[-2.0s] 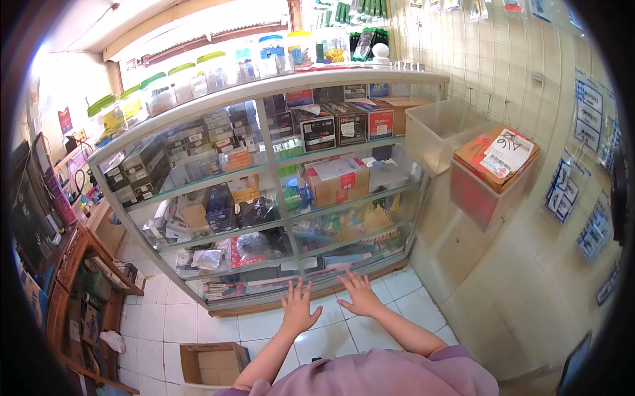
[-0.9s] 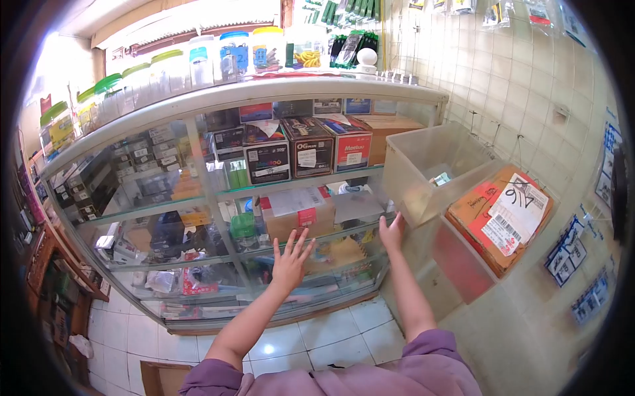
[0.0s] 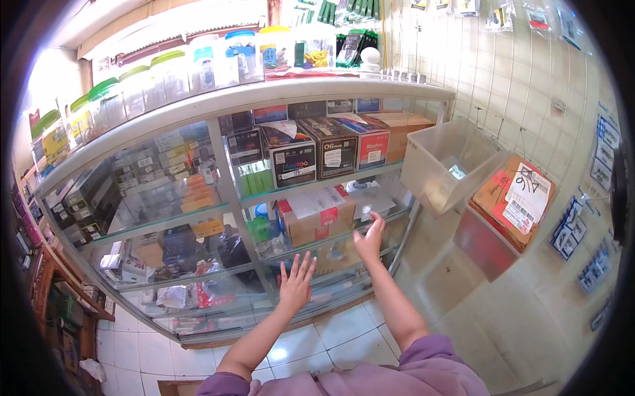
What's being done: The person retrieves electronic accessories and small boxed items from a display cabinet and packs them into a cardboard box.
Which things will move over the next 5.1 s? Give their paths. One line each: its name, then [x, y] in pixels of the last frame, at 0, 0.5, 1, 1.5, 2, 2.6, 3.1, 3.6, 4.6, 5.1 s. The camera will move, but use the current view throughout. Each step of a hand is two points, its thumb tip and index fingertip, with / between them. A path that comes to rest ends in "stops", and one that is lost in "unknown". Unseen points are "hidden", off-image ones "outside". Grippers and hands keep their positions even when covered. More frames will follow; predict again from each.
sliding glass cabinet door: [296, 222] [251, 224] [221, 218] [211, 223] [191, 223] [177, 231] [170, 237] [172, 245] stops
open cardboard box: [182, 389] [182, 389] [182, 389] [182, 389] [182, 389] [182, 389] [182, 389] [182, 389] [203, 392] [263, 373]
left hand: [307, 287]/[315, 260] [301, 287]/[308, 264] [286, 295]/[291, 273] [300, 283]/[310, 268] [296, 288]/[301, 276] [270, 294]/[277, 279] [271, 303]/[277, 284] [251, 370]/[233, 350] outside outside
right hand: [357, 232]/[373, 214] [294, 259]/[310, 233] [284, 267]/[290, 241] [299, 260]/[310, 228] [287, 264]/[303, 237] [255, 280]/[267, 244] [262, 289]/[269, 253] [257, 344]/[233, 326] [234, 388]/[227, 384] [296, 364]/[291, 357]

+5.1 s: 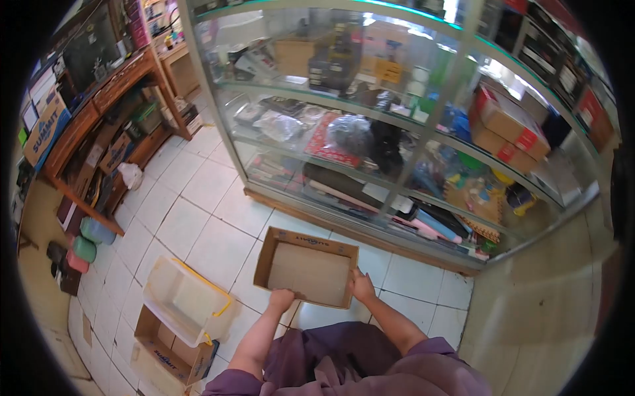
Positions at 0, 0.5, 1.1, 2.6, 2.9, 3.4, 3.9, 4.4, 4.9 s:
open cardboard box: [308, 267] [397, 296] [425, 294] [411, 289] stops
stack of brown parcels with red tape: [509, 129] [509, 129] [509, 129] [509, 129] [509, 129] [513, 129] [532, 167] [494, 315] [441, 293]
left hand: [291, 298]/[289, 298] [347, 312]/[344, 312] [389, 310]/[386, 307] [465, 286]/[476, 271] [510, 166]/[503, 139] [502, 106]/[492, 108] [524, 155]/[513, 147] [472, 333]/[468, 309] [422, 286]/[414, 279]
right hand: [351, 282]/[352, 271] [431, 306]/[431, 301] [450, 320]/[453, 311] [491, 309]/[502, 297] [533, 223]/[541, 213] [544, 152]/[540, 146] [559, 200]/[557, 188] [514, 341]/[516, 326] [468, 300]/[460, 299]

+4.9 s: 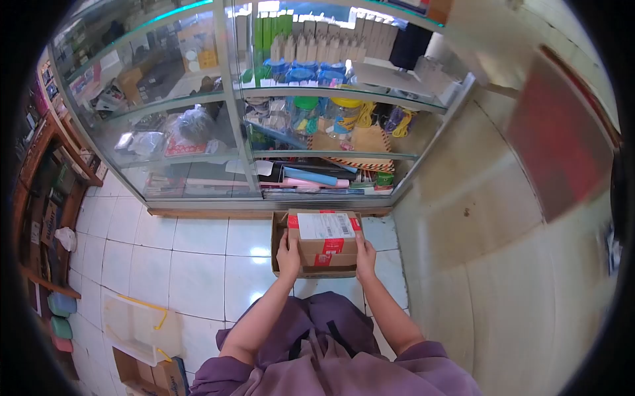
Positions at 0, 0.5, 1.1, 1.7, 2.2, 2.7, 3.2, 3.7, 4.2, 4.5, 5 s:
stack of brown parcels with red tape: [324, 238] [312, 236] [309, 236] [308, 238] [301, 237] [307, 236] stops
left hand: [292, 236]/[288, 232] [290, 234]/[286, 234] [296, 244]/[284, 237] [299, 251]/[300, 254] [293, 253]/[286, 254] [299, 253]/[302, 253] [289, 253]/[292, 250] [409, 118]/[413, 109] [432, 68]/[444, 59] [438, 66]/[448, 59] [439, 57]/[445, 53]
right hand: [357, 236]/[353, 238] [335, 234]/[336, 237] [327, 242]/[334, 237] [326, 244]/[330, 246] [315, 244]/[322, 242] [325, 262]/[335, 250] [348, 257]/[356, 241] [433, 118]/[441, 101] [441, 95]/[451, 87] [436, 85]/[442, 78] [437, 91]/[447, 74]

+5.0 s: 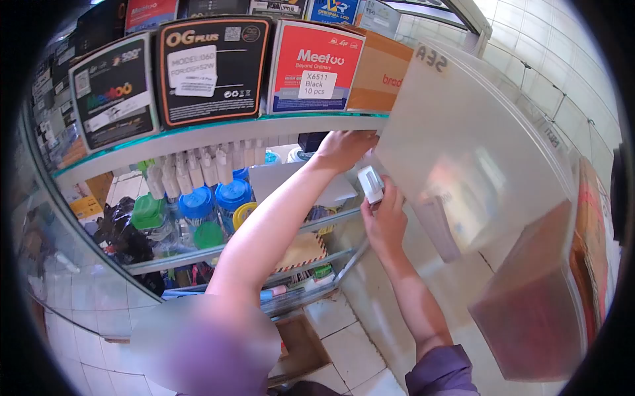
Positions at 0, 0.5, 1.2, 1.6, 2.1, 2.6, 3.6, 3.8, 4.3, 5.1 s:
pair of small white boxes: [365, 156] [335, 353] outside [285, 376] [264, 368] [267, 369] [248, 371] [248, 370] [242, 378] outside
small white box: [371, 184] [335, 354] outside [288, 385] [268, 376] [271, 377] hidden hidden [245, 384] outside
left hand: [364, 147]/[372, 138] [329, 356]/[327, 333] outside/[287, 390] [289, 388]/[282, 368] [265, 380]/[263, 361] [266, 380]/[261, 364] [259, 376]/[246, 369] [255, 376]/[244, 371] [239, 377]/[239, 371] [244, 371]/[240, 360]
right hand: [366, 204]/[380, 180] [344, 369]/[352, 359] outside [295, 388]/[289, 365] [267, 371]/[266, 362] [269, 374]/[268, 363] [260, 369]/[255, 370] [262, 368]/[257, 368] [269, 368]/[264, 366] [286, 340]/[279, 330]

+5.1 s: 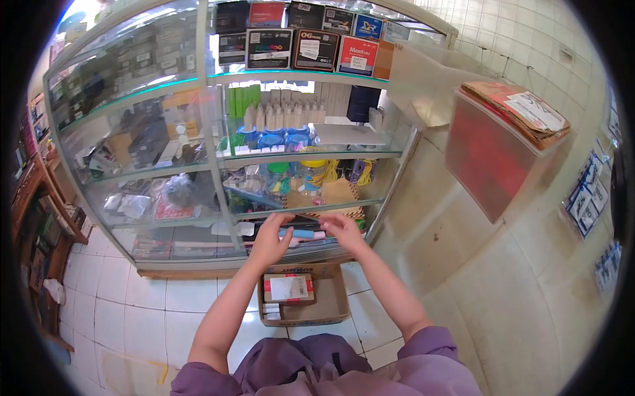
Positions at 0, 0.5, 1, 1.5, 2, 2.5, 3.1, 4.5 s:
pair of small white boxes: [376, 118] [376, 118] [378, 116] [377, 115] [376, 113] [375, 112] [381, 110] [300, 288]
left hand: [291, 230]/[291, 219] [362, 122]/[361, 119] [374, 111]/[376, 115] [376, 111]/[376, 117] [376, 112]/[375, 117] [375, 109]/[374, 116] [376, 111]/[373, 104] [308, 299]/[291, 279]
right hand: [325, 226]/[321, 218] [373, 126]/[385, 113] [374, 118]/[382, 108] [378, 126]/[388, 117] [374, 121]/[384, 113] [378, 114]/[382, 112] [377, 111]/[389, 102] [299, 300]/[305, 283]

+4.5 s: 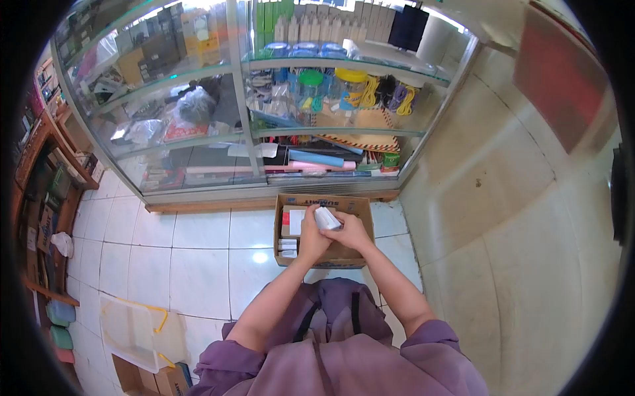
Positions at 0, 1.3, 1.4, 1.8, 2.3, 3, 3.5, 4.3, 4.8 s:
pair of small white boxes: [326, 219] [308, 248] stops
left hand: [334, 233]/[317, 207] [310, 251]/[308, 249] [307, 250]/[308, 248] [301, 241]/[303, 239] [315, 180]/[315, 177] [333, 38]/[329, 26] [329, 22]/[317, 5] [332, 22]/[328, 12] [338, 29]/[331, 17]
right hand: [324, 233]/[332, 213] [322, 252]/[316, 251] [314, 252]/[312, 253] [314, 248]/[316, 252] [330, 205]/[327, 203] [354, 49]/[356, 41] [336, 32]/[343, 27] [334, 28]/[347, 31] [341, 33]/[355, 35]

